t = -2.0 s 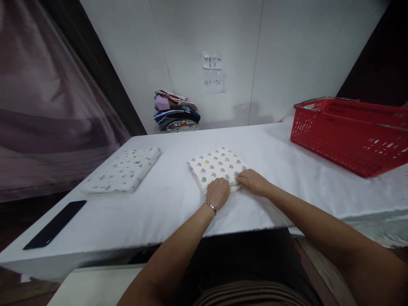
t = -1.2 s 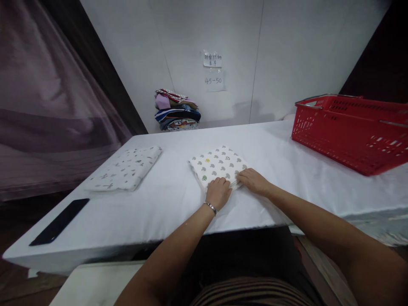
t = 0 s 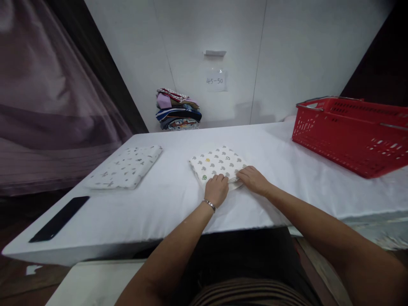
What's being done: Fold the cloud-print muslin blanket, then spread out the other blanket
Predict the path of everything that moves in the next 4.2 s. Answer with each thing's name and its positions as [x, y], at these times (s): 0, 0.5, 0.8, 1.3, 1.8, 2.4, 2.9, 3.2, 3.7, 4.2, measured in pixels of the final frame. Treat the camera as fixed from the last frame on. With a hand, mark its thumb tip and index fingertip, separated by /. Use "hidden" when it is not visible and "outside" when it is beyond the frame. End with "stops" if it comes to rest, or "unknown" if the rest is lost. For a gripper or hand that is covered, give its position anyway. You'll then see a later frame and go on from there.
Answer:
left hand: [227, 185]/[227, 183] [227, 186]/[229, 183] [227, 185]/[228, 182] [227, 189]/[229, 190] [227, 186]/[228, 185] [227, 186]/[229, 182] [228, 189]/[230, 188] [231, 193]/[230, 188] [228, 188]/[229, 186] [225, 183]/[227, 176]

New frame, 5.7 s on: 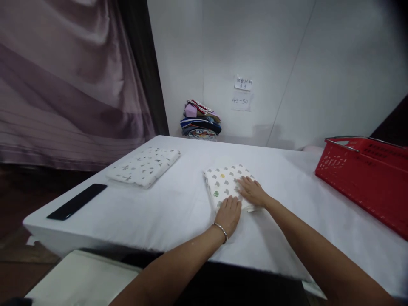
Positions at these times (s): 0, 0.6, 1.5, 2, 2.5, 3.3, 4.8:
right hand: [240, 191]/[237, 181] [230, 187]/[231, 177] [231, 175]/[233, 167] [231, 174]/[233, 167] unknown

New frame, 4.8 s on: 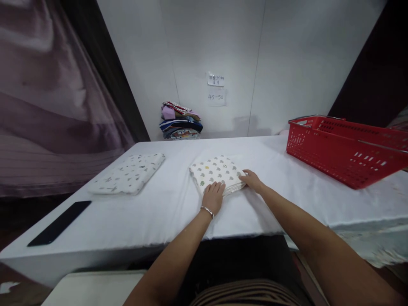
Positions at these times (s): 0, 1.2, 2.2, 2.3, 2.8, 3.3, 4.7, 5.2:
cloud-print muslin blanket: [217, 173] [226, 178] stops
left hand: [221, 194]/[225, 185] [215, 198]/[216, 195] [193, 174]/[195, 171] [193, 172]/[195, 169] [218, 176]/[214, 170] stops
right hand: [239, 176]/[242, 171] [250, 173]/[254, 167] [219, 208]/[214, 194] [219, 208]/[213, 194] [221, 196]/[216, 182] [228, 173]/[229, 165] stops

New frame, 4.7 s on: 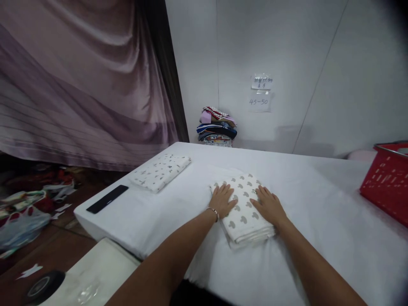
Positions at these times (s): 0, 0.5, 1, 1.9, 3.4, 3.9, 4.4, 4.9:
cloud-print muslin blanket: [244, 205] [244, 205] [244, 205] [245, 205] [223, 207] [222, 204] [218, 206] [218, 206]
left hand: [236, 201]/[234, 190] [236, 201]/[233, 190] [236, 201]/[234, 190] [209, 193]/[212, 184] [195, 195]/[199, 188] [194, 193]/[199, 188] [223, 209]/[224, 197] [222, 209]/[223, 198]
right hand: [252, 200]/[255, 190] [253, 200]/[255, 190] [261, 202]/[266, 191] [248, 221]/[249, 207] [225, 241]/[224, 223] [222, 247]/[218, 228] [221, 250]/[218, 228] [249, 208]/[255, 198]

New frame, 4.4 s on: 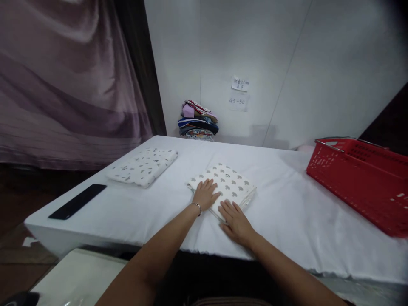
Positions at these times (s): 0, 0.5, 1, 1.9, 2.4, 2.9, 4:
cloud-print muslin blanket: [222, 185] [222, 185] [222, 185] [222, 185] [229, 196] [232, 193] [232, 195]
left hand: [219, 193]/[218, 184] [218, 194]/[217, 185] [218, 195]/[217, 185] [219, 194]/[218, 185] [213, 210]/[213, 201] [219, 209]/[218, 198] [218, 223]/[218, 220]
right hand: [223, 225]/[218, 209] [240, 191]/[243, 183] [214, 173]/[217, 165] [240, 180]/[243, 178] unknown

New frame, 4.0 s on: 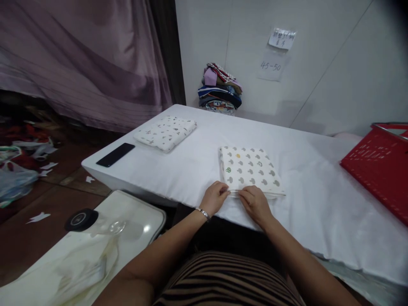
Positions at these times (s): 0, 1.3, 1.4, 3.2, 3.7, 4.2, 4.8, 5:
left hand: [229, 192]/[230, 190] [227, 191]/[229, 193] [227, 192]/[229, 194] [229, 173]/[218, 166] [222, 167]/[213, 159] [232, 172]/[227, 161] stops
right hand: [240, 195]/[237, 193] [232, 202]/[228, 193] [232, 203]/[228, 192] [269, 172]/[276, 168] [264, 177]/[264, 172] [244, 170]/[246, 159] [219, 156]/[220, 149] [220, 156]/[220, 149]

